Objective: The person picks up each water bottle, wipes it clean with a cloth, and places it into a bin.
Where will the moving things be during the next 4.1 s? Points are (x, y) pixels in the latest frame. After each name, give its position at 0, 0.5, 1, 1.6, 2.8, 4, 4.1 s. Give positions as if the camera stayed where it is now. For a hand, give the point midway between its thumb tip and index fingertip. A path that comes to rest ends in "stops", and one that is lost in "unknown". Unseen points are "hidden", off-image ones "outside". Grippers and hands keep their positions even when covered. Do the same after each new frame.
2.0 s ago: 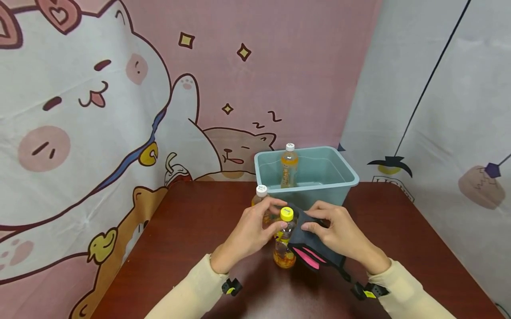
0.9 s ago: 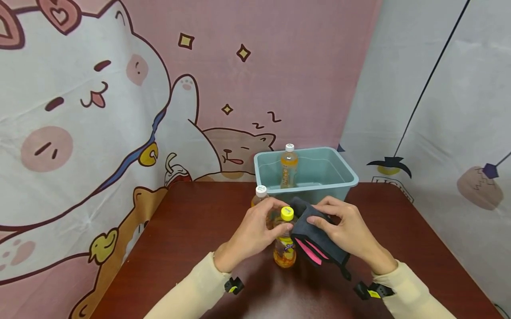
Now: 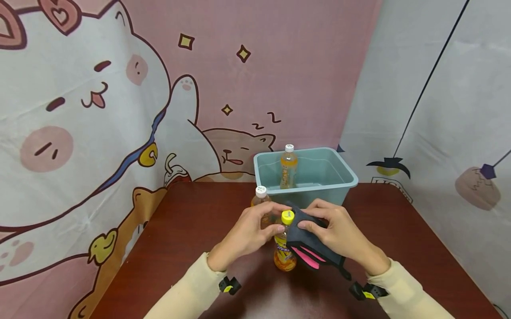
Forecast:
dark gray and pink cloth: (313, 241) (317, 246) (315, 261) (313, 267) (313, 246) (313, 252) (313, 254)
right hand: (303, 222) (307, 231) (305, 248) (301, 256) (308, 229) (306, 237) (305, 239)

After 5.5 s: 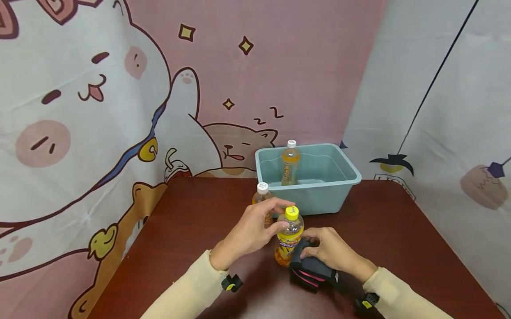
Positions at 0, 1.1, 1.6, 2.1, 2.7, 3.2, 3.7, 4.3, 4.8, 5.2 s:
dark gray and pink cloth: (312, 267) (306, 243) (306, 242) (308, 243) (308, 256) (313, 263) (312, 262) (316, 245) (317, 242) (323, 241)
right hand: (302, 248) (302, 221) (302, 222) (307, 227) (303, 242) (304, 252) (302, 245) (309, 230) (309, 228) (319, 225)

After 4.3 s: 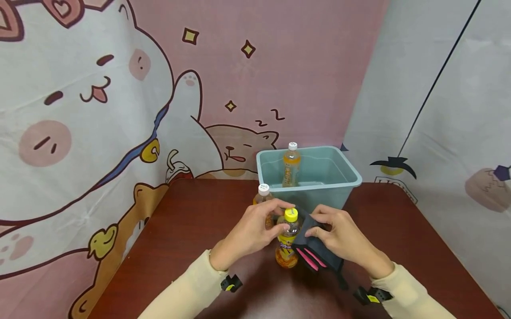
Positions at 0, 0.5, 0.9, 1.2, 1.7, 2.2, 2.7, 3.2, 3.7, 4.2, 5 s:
yellow-capped drink bottle: (288, 240) (290, 242) (294, 239) (298, 218) (283, 157) (269, 131) (271, 140) (275, 156) (273, 165) stops
dark gray and pink cloth: (317, 247) (318, 244) (324, 242) (329, 235) (332, 235) (330, 238) (327, 240) (330, 245) (330, 246) stops
left hand: (298, 218) (304, 221) (306, 221) (297, 198) (263, 133) (262, 106) (272, 117) (279, 135) (275, 147) (277, 149) (284, 141)
right hand: (310, 231) (310, 230) (320, 226) (331, 223) (336, 223) (332, 227) (329, 230) (332, 233) (333, 235) stops

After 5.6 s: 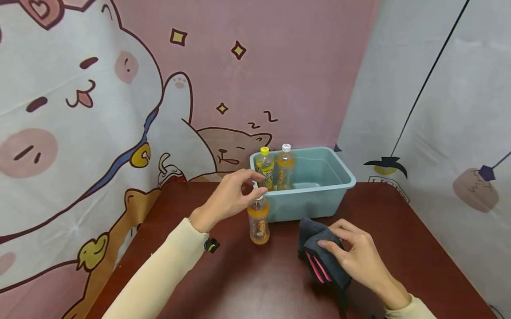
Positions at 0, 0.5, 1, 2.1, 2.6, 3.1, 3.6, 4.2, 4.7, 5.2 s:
white-capped amber drink bottle: (259, 219) (259, 219) (264, 224) (273, 237) (273, 238) (275, 237) (276, 236) (275, 236) stops
dark gray and pink cloth: (323, 254) (319, 252) (307, 243) (296, 236) (298, 239) (302, 257) (303, 263) (304, 250) (298, 238) (298, 239)
left hand: (272, 186) (268, 200) (272, 205) (284, 215) (283, 217) (281, 219) (282, 215) stops
right hand: (325, 241) (321, 241) (308, 231) (289, 218) (290, 224) (292, 240) (291, 252) (292, 232) (287, 220) (288, 222)

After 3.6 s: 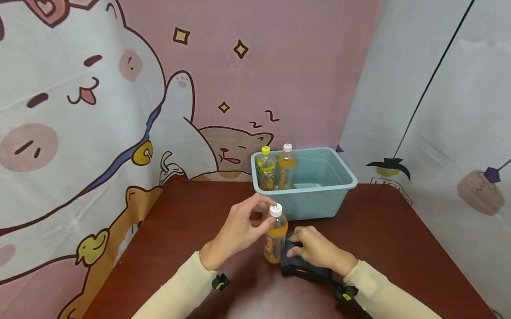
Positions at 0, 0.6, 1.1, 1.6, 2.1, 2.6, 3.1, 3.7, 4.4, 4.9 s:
dark gray and pink cloth: (303, 263) (303, 250) (297, 237) (297, 238) (300, 242) (302, 256) (302, 264) (303, 262) (301, 244) (295, 236)
right hand: (291, 252) (292, 231) (287, 219) (287, 222) (290, 227) (292, 239) (290, 252) (290, 248) (291, 224) (284, 217)

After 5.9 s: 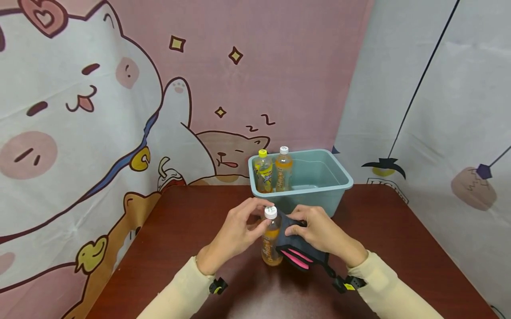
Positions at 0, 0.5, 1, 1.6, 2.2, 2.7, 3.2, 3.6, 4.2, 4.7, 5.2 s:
dark gray and pink cloth: (300, 245) (300, 260) (301, 267) (302, 264) (299, 250) (293, 238) (296, 242) (298, 258) (299, 265) (300, 264) (296, 253)
right hand: (289, 228) (288, 246) (289, 255) (288, 249) (288, 231) (283, 218) (287, 223) (288, 240) (287, 255) (286, 246) (286, 231)

